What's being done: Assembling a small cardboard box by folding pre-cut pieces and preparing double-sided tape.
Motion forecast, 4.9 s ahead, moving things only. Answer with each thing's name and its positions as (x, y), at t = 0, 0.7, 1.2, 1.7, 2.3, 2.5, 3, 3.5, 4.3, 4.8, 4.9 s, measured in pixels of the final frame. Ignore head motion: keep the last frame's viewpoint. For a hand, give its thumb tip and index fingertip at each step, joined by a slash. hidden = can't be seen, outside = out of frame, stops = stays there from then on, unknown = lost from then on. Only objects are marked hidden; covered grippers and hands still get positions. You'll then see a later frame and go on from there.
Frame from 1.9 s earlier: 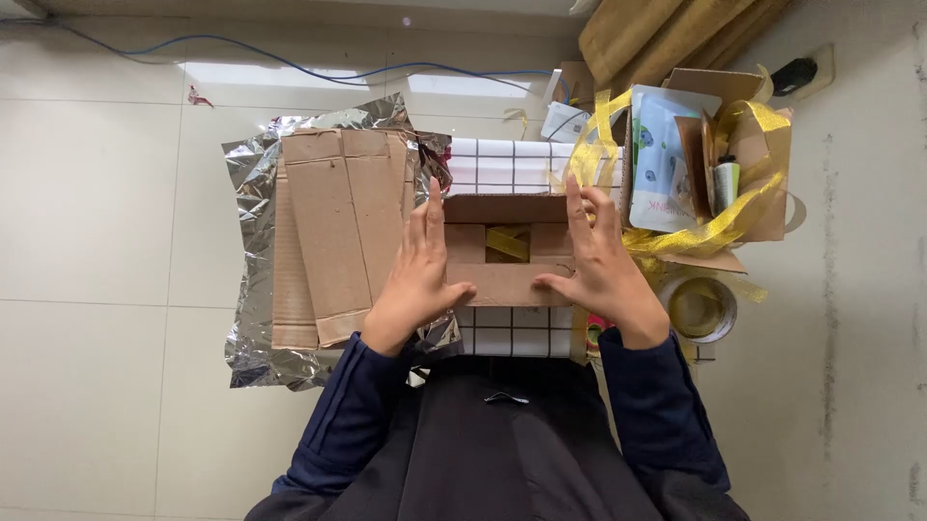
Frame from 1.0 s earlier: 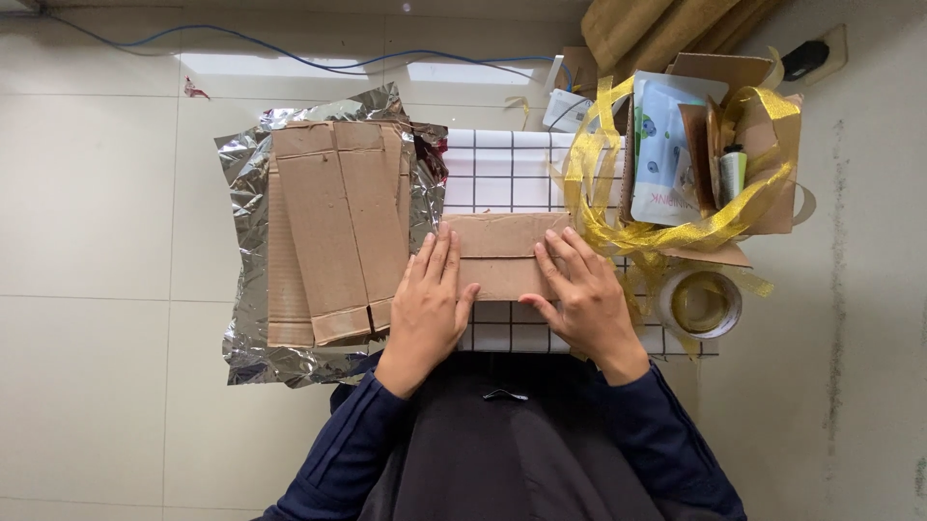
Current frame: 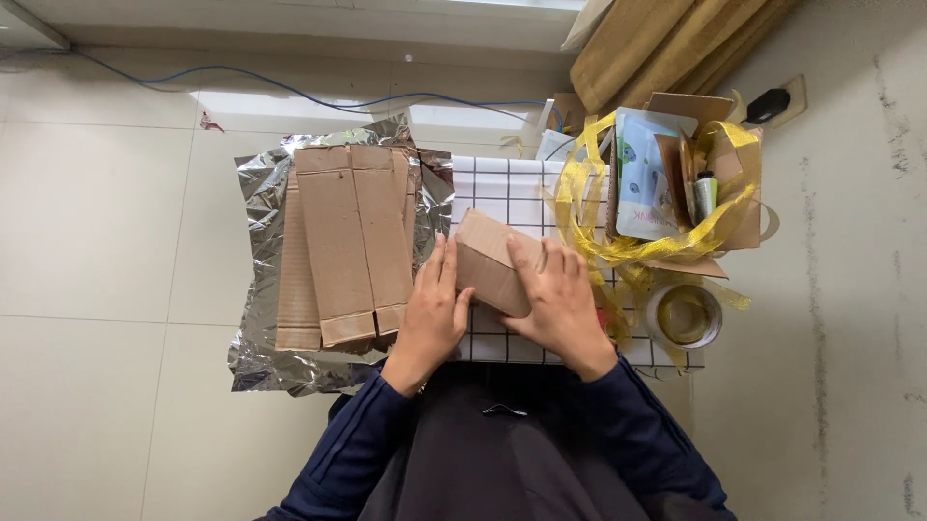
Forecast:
small folded cardboard box: (504, 263) (489, 277) (496, 274) (497, 278) (498, 278) (498, 277) (497, 277) (501, 277) (499, 259) (497, 256) (488, 244)
left hand: (470, 291)/(454, 240) (496, 291)/(469, 227) (497, 346)/(481, 238) (496, 339)/(481, 239) (495, 333)/(482, 237) (497, 331)/(482, 236) (497, 336)/(479, 236) (493, 340)/(479, 242) (508, 336)/(484, 235) (519, 288)/(509, 234) (527, 291)/(523, 233)
right hand: (503, 324)/(509, 241) (503, 331)/(516, 260) (512, 327)/(501, 241) (511, 330)/(497, 242) (512, 330)/(500, 240) (506, 315)/(506, 219) (503, 298)/(511, 201) (503, 299)/(517, 201) (504, 276)/(513, 222) (512, 281)/(523, 229) (513, 284)/(526, 229)

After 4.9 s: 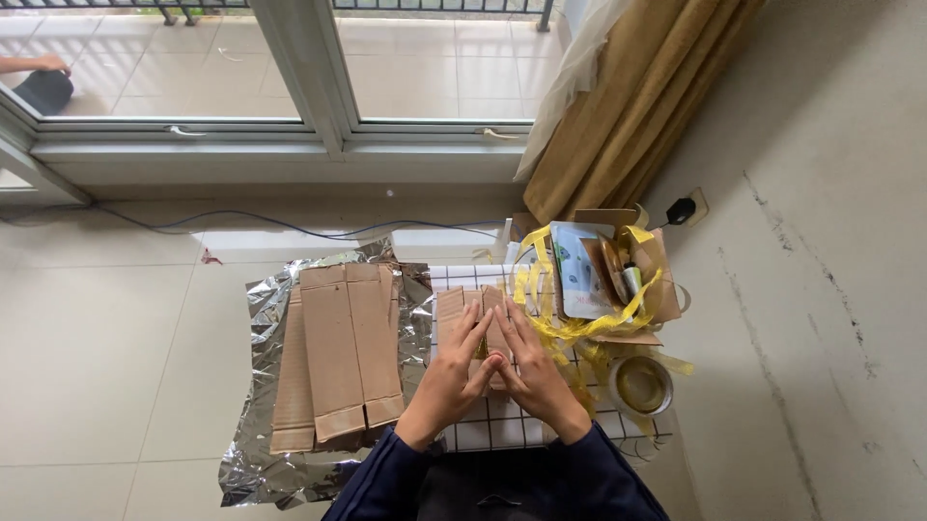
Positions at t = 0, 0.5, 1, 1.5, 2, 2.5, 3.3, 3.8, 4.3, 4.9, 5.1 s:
white double-sided tape roll: (640, 385) (640, 385) (640, 385) (640, 385) (640, 385) (640, 385) (644, 381) (674, 392) (633, 428) (514, 441) (490, 444)
left hand: (500, 360)/(491, 310) (549, 361)/(548, 308) (572, 387)/(577, 332) (546, 364)/(549, 300) (551, 392)/(558, 311) (567, 442)/(571, 355) (632, 470)/(634, 375) (640, 455)/(645, 374) (652, 488)/(631, 394) (523, 494)/(504, 439) (500, 480)/(484, 443)
right hand: (488, 356)/(495, 307) (537, 354)/(551, 305) (575, 328)/(570, 310) (535, 343)/(534, 323) (545, 343)/(547, 325) (561, 387)/(564, 364) (637, 414)/(634, 405) (675, 424)/(672, 415) (637, 466)/(640, 466) (519, 500)/(509, 486) (524, 511)/(479, 481)

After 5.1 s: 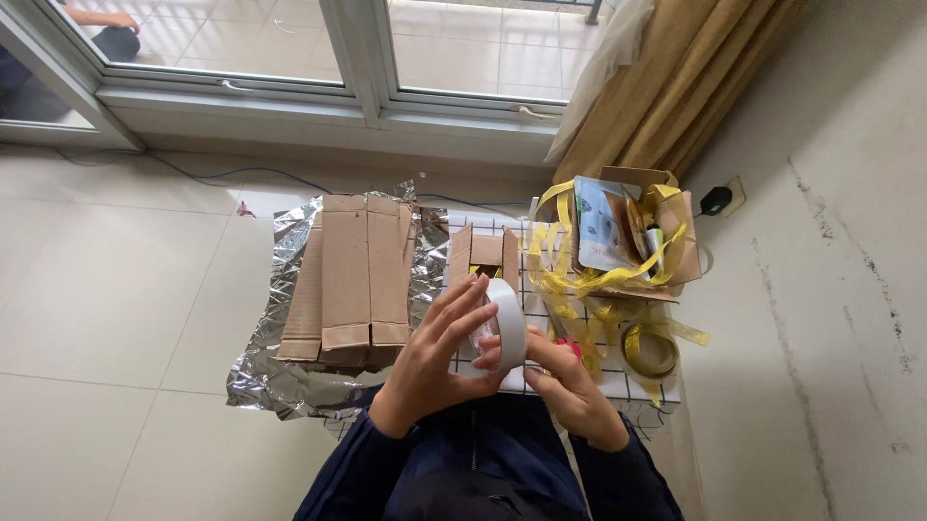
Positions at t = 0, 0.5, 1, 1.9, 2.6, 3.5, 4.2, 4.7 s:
left hand: (508, 371)/(496, 308) (500, 369)/(500, 330) (495, 367)/(471, 293) (498, 372)/(481, 293) (513, 387)/(496, 309) (503, 380)/(482, 281) (497, 355)/(511, 314) (514, 380)/(476, 296)
right hand: (529, 381)/(487, 349) (512, 368)/(481, 364) (510, 376)/(479, 366) (507, 342)/(486, 343) (511, 346)/(490, 363) (514, 368)/(489, 351) (519, 343)/(504, 363) (506, 363)/(490, 388)

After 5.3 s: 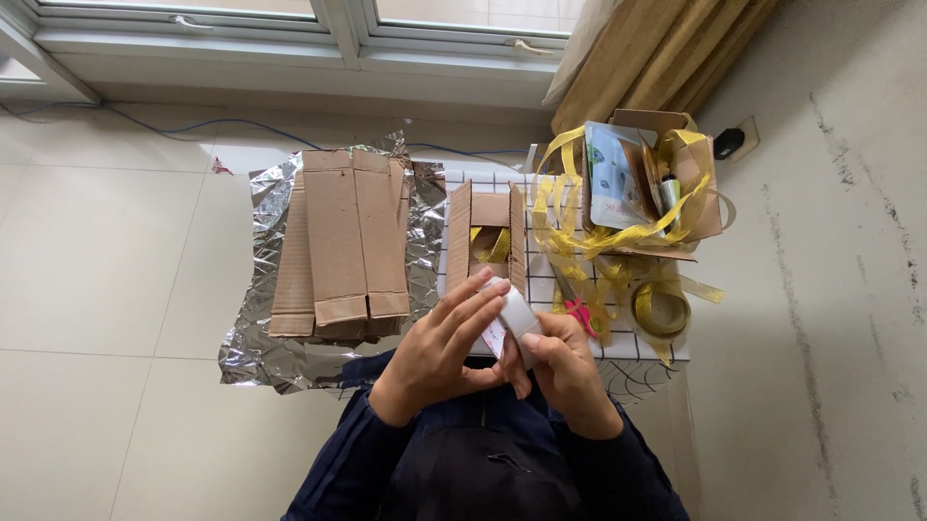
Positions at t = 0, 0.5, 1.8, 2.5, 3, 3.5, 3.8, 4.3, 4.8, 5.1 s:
white double-sided tape roll: (513, 321) (511, 322) (511, 319) (514, 313) (519, 308) (516, 304) (512, 322) (508, 288) (524, 282) (511, 291)
left hand: (513, 357)/(508, 299) (521, 354)/(501, 283) (497, 341)/(513, 292) (500, 340)/(511, 288) (507, 334)/(527, 290) (520, 332)/(534, 303) (526, 385)/(524, 301) (509, 324)/(486, 303) (530, 337)/(516, 335) (543, 331)/(517, 291)
right hand: (527, 336)/(509, 358) (525, 345)/(504, 367) (522, 338)/(513, 363) (523, 350)/(509, 360) (523, 322)/(505, 333) (528, 329)/(522, 356) (518, 349)/(530, 373) (527, 296)/(560, 245) (556, 294)/(522, 293) (528, 319)/(505, 305)

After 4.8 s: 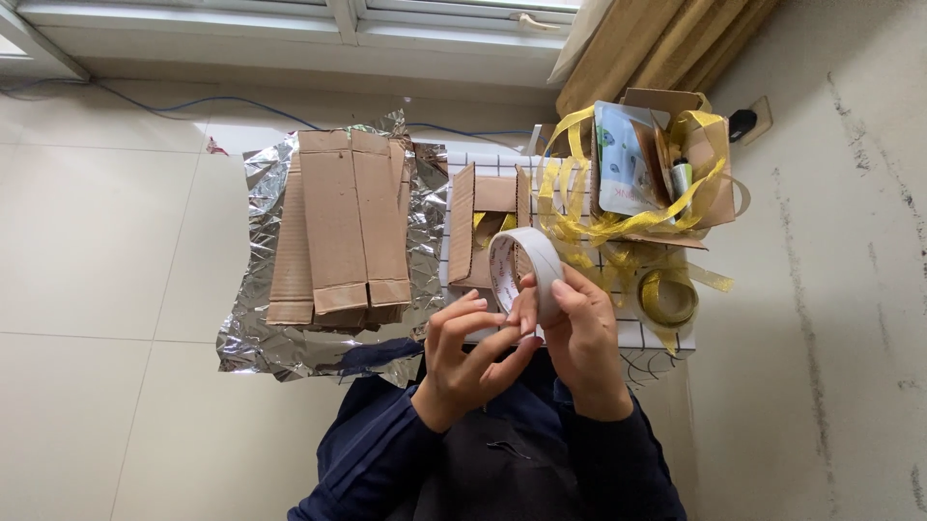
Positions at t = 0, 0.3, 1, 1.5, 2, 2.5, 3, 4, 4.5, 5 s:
white double-sided tape roll: (526, 274) (513, 282) (517, 283) (519, 279) (524, 256) (517, 234) (503, 219) (505, 221) stops
left hand: (532, 330)/(518, 327) (545, 323)/(520, 283) (542, 331)/(532, 292) (544, 325)/(536, 284) (550, 300)/(539, 252) (526, 266)/(525, 216) (522, 266)/(497, 189) (503, 248)/(516, 204) (518, 262)/(512, 193) (523, 271)/(519, 206)
right hand: (559, 286)/(524, 284) (530, 311)/(506, 296) (532, 327)/(511, 312) (535, 324)/(514, 308) (538, 301)/(515, 279) (530, 258)/(503, 241) (514, 238)/(480, 226) (519, 239)/(502, 257) (518, 252)/(499, 265) (521, 254)/(503, 274)

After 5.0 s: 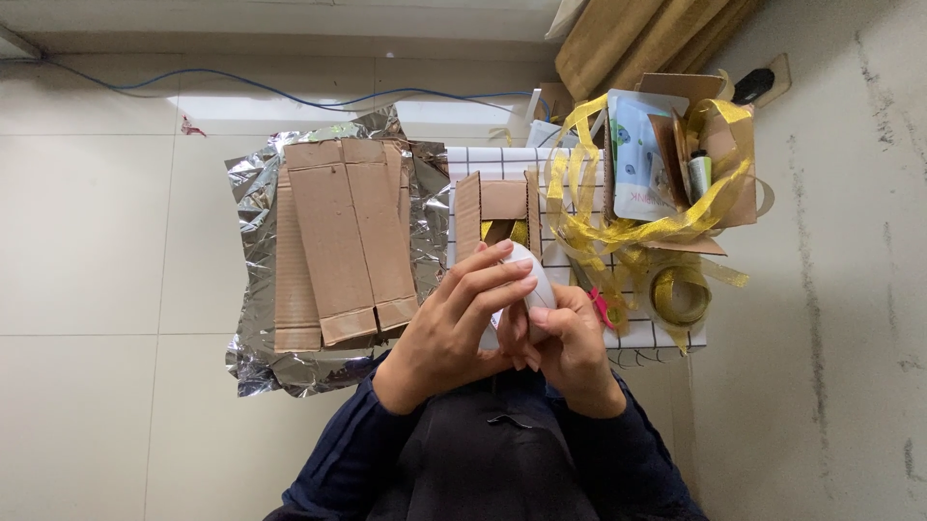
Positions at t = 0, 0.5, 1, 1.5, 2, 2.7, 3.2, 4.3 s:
white double-sided tape roll: (524, 285) (528, 286) (525, 284) (527, 284) (525, 283) (527, 269) (531, 258) (529, 247)
left hand: (540, 334)/(536, 278) (545, 328)/(541, 282) (540, 325)/(537, 277) (539, 324)/(539, 279) (541, 323)/(539, 277) (540, 337)/(517, 255) (502, 275)/(504, 268) (491, 263)/(489, 267)
right hand: (538, 319)/(518, 334) (541, 323)/(521, 338) (536, 335)/(516, 334) (541, 325)/(526, 338) (537, 317)/(518, 335) (528, 312)/(501, 289) (514, 303)/(493, 280) (486, 289)/(506, 301)

